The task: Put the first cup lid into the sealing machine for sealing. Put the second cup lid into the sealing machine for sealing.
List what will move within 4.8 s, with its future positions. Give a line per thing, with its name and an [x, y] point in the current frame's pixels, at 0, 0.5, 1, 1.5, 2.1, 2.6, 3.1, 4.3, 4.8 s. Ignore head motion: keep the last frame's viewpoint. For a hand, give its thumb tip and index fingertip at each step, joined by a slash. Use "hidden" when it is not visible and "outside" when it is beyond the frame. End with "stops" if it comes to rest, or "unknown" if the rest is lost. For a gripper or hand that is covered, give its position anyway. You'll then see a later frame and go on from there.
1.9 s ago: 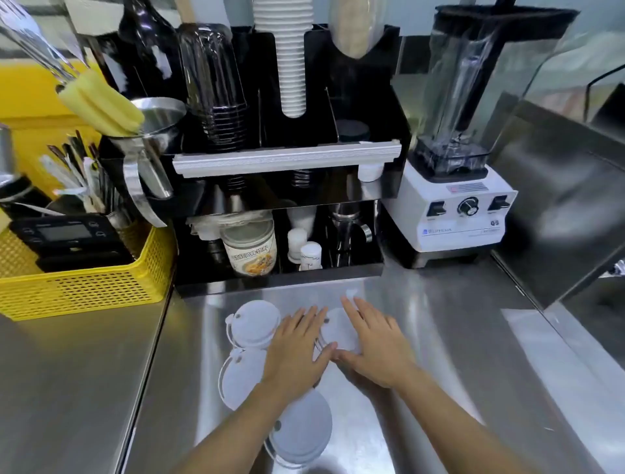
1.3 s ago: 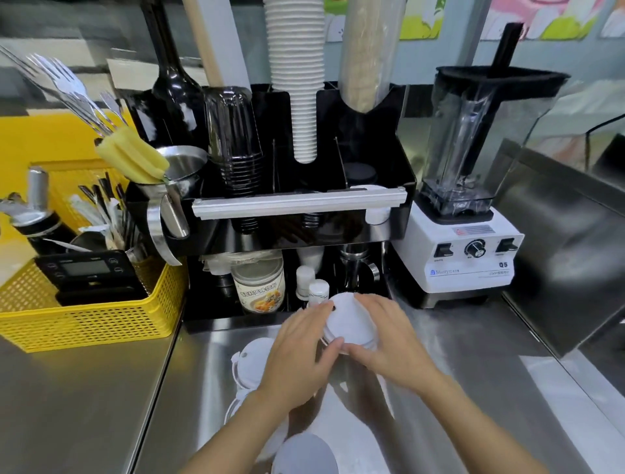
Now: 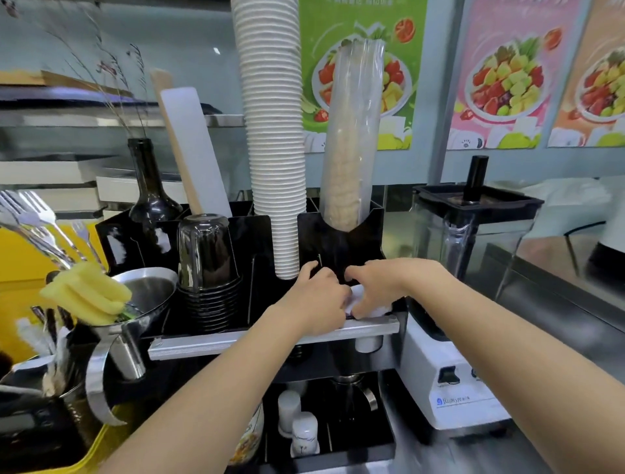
white plastic cup lid: outside outside outside outside outside outside [356, 301] [360, 311] [354, 315]
left hand: [337, 298]/[342, 303] [345, 294]/[338, 305] [346, 288]/[337, 261] outside outside outside [340, 332]/[336, 289] [349, 298]/[330, 317] [317, 329]/[311, 289]
right hand: [350, 314]/[350, 287] [368, 315]/[351, 309] [357, 281]/[350, 240] outside outside outside [343, 321]/[354, 264] [369, 305]/[358, 307] [350, 305]/[356, 259]

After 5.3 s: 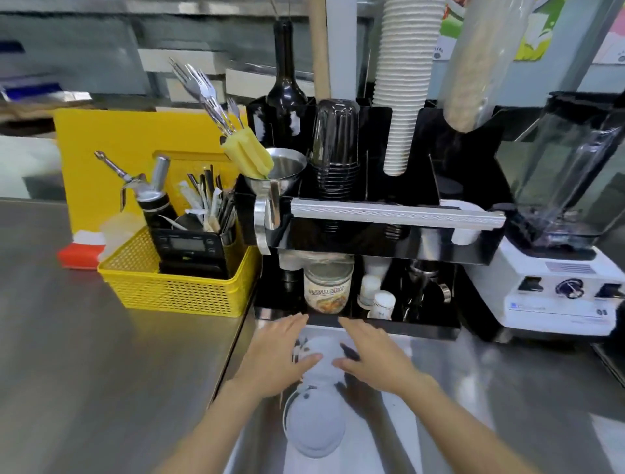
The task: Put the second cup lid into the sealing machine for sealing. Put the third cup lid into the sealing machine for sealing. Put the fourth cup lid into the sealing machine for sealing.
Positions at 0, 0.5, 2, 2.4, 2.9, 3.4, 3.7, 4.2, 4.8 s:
white plastic cup lid: [322, 358] [320, 357] [484, 167] [461, 190] [459, 207] stops
white plastic cup lid: [314, 422] [314, 422] [314, 422] [314, 422] [314, 422] [314, 422] [314, 422] [314, 422] [322, 411]
left hand: [324, 349]/[309, 308] [318, 373]/[305, 335] [480, 176]/[465, 157] [461, 201]/[433, 194] [455, 195]/[445, 205] [469, 173]/[461, 161] [391, 240]/[382, 216] [313, 429]/[303, 381] [324, 430]/[317, 381]
right hand: [332, 356]/[336, 311] [320, 371]/[325, 331] [481, 179]/[487, 156] [461, 199]/[463, 182] [457, 212]/[461, 212] [470, 187]/[472, 157] [426, 256]/[430, 211] [318, 425]/[326, 373] [317, 434]/[323, 378]

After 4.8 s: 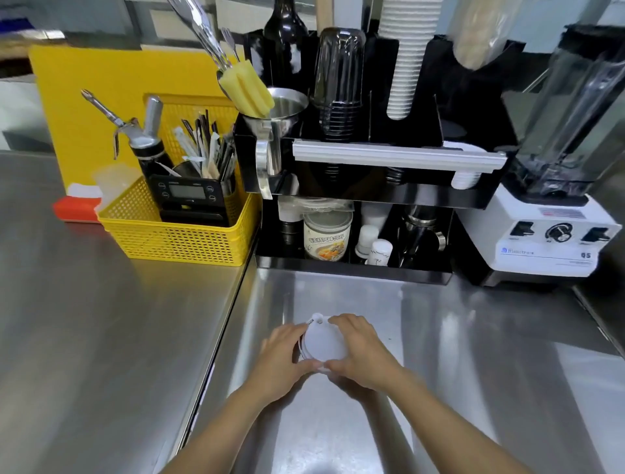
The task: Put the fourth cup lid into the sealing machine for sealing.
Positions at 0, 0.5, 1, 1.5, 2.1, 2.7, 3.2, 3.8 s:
white plastic cup lid: [323, 343] [446, 175] [512, 85] [481, 131] [471, 137] [475, 141] [470, 144] [485, 131]
left hand: [326, 357]/[318, 317] [428, 202]/[419, 154] [497, 110]/[487, 71] [464, 135]/[456, 135] [461, 131]/[435, 148] [464, 129]/[444, 145] [462, 132]/[442, 151] [490, 74]/[476, 54]
right hand: [319, 360]/[325, 315] [419, 207]/[432, 159] [485, 124]/[483, 92] [470, 151]/[459, 134] [461, 154]/[453, 139] [466, 154]/[451, 144] [464, 155]/[456, 146] [589, 11]/outside

